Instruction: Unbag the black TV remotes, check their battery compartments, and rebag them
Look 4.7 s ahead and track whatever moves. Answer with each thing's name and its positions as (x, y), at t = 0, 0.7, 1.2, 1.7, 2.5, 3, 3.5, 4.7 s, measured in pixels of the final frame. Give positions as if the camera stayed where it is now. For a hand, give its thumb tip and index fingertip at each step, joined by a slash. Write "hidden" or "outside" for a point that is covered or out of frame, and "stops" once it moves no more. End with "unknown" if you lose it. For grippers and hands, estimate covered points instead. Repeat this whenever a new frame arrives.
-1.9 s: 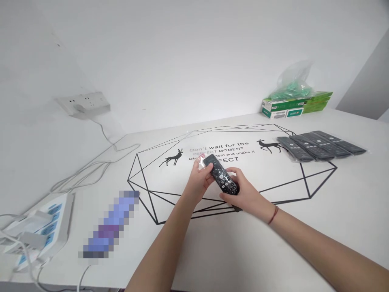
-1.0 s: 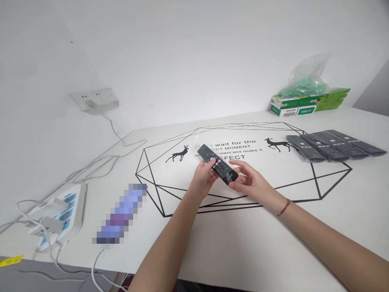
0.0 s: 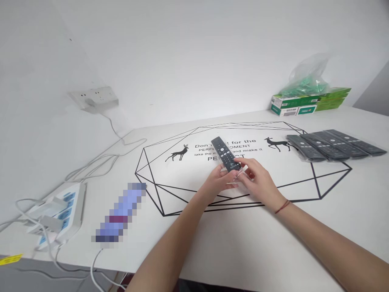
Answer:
black TV remote: (226, 155) (225, 154) (196, 156) (220, 161) (222, 167) (226, 185) (229, 185) (256, 214)
clear plastic sleeve with red mark: (228, 159) (227, 159) (202, 155) (222, 161) (222, 167) (225, 186) (229, 188) (257, 214)
left hand: (237, 171)/(237, 164) (224, 159)/(231, 162) (209, 155)/(205, 153) (233, 166)/(233, 157) (233, 171)/(235, 156) (236, 178)/(239, 164) unknown
right hand: (237, 171)/(233, 162) (236, 174)/(229, 166) (249, 161)/(248, 156) (238, 167)/(237, 157) (241, 169)/(238, 161) (248, 164)/(243, 159) (251, 167)/(252, 172) (250, 155)/(250, 159)

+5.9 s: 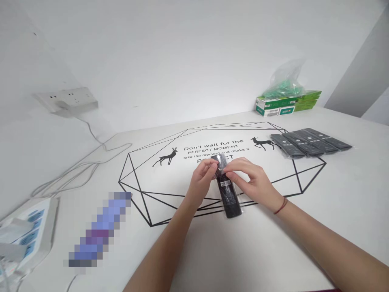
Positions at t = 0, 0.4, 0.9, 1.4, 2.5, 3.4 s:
black TV remote: (226, 187) (231, 189) (232, 191) (230, 188) (235, 192) (234, 191)
clear plastic sleeve with red mark: (226, 187) (231, 189) (232, 191) (230, 188) (235, 192) (234, 191)
left hand: (217, 164)/(218, 167) (220, 166)/(220, 166) (219, 166)/(223, 163) (217, 166)/(220, 161) (224, 169)/(227, 164) (226, 171)/(225, 163)
right hand: (230, 175)/(223, 172) (226, 176)/(229, 167) (233, 171)/(232, 172) (233, 168)/(234, 173) (232, 166)/(237, 170) (228, 173)/(232, 165)

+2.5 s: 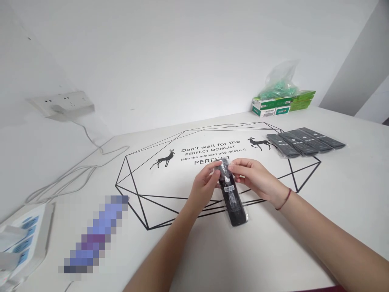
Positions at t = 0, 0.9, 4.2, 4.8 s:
black TV remote: (231, 194) (230, 193) (272, 147) (272, 147)
clear plastic sleeve with red mark: (231, 194) (230, 193) (272, 147) (272, 147)
left hand: (219, 170)/(222, 165) (222, 172)/(220, 165) (226, 185)/(236, 186) (230, 188)/(238, 186)
right hand: (227, 168)/(233, 172) (224, 174)/(228, 166) (223, 182)/(216, 180) (226, 186)/(218, 183)

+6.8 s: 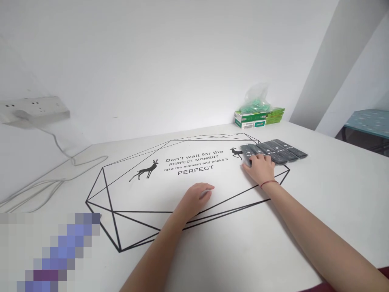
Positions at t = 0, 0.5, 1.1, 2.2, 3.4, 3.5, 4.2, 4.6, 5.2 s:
black TV remote: (249, 153) (250, 155) (221, 169) (191, 175) (173, 200) (178, 197) (181, 196) (181, 197) (191, 178)
clear plastic sleeve with red mark: (249, 153) (250, 155) (221, 170) (192, 182) (104, 171) (81, 176) (124, 189) (124, 190) (119, 198)
left hand: (209, 192)/(215, 191) (209, 192)/(215, 191) (212, 190)/(217, 192) (197, 178)/(200, 175) (112, 165)/(116, 159) (83, 173)/(83, 167) (140, 202)/(139, 192) (137, 204)/(140, 193) (178, 168)/(198, 169)
right hand: (246, 164)/(250, 162) (244, 165)/(253, 161) (232, 170)/(232, 168) (213, 199)/(211, 180) (181, 212)/(184, 214) (183, 208)/(187, 213) (186, 208)/(189, 212) (185, 210)/(190, 212) (199, 182)/(195, 191)

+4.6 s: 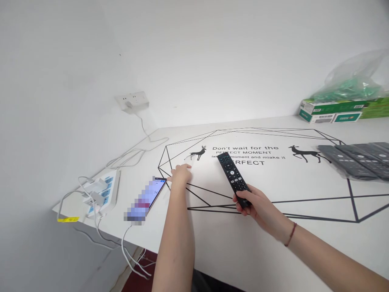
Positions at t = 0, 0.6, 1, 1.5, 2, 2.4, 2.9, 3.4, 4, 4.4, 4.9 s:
black TV remote: (235, 179) (244, 165) (244, 169) (247, 171) (242, 167) (222, 157) (204, 170) (201, 165) (197, 168) stops
black battery cover: hidden hidden (249, 187) (250, 189) (246, 185) (241, 190) (241, 191) (241, 191) (220, 208) (196, 198) (189, 199)
left hand: (190, 176)/(192, 169) (231, 153)/(249, 159) (238, 157)/(251, 161) (238, 158)/(259, 171) (234, 154)/(245, 162) (216, 147)/(225, 153) (208, 165)/(201, 158) (203, 166)/(198, 161) (196, 155)/(197, 153) (183, 154)/(187, 152) (186, 156)/(189, 153)
right hand: (236, 192)/(239, 196) (252, 171)/(245, 179) (242, 176)/(240, 178) (244, 175)/(241, 188) (241, 177)/(235, 183) (239, 179)/(233, 187) (239, 180)/(233, 188) (238, 181)/(232, 189) (220, 207)/(219, 200) (199, 197)/(195, 190) (193, 208)/(189, 204)

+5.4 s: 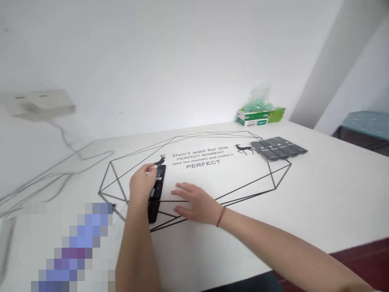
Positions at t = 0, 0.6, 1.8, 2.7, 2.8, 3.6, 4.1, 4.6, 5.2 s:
black TV remote: (264, 150) (266, 148) (205, 161) (215, 171) (215, 171) (213, 181) (213, 181) (215, 176) (224, 173)
clear plastic sleeve with barcode: (264, 150) (266, 148) (209, 165) (209, 156) (207, 154) (93, 144) (147, 175) (149, 178) (149, 178)
left hand: (155, 169)/(157, 166) (184, 168)/(185, 167) (208, 163)/(207, 163) (208, 162)/(210, 158) (207, 161)/(208, 157) (113, 162)/(108, 152) (148, 183)/(145, 179) (200, 163)/(203, 170) (219, 173)/(222, 175)
right hand: (179, 207)/(175, 192) (265, 159)/(263, 154) (222, 182)/(227, 179) (219, 183)/(212, 189) (220, 181)/(212, 189) (220, 184)/(216, 193) (220, 184)/(216, 192) (222, 176)/(213, 187) (219, 183)/(219, 178)

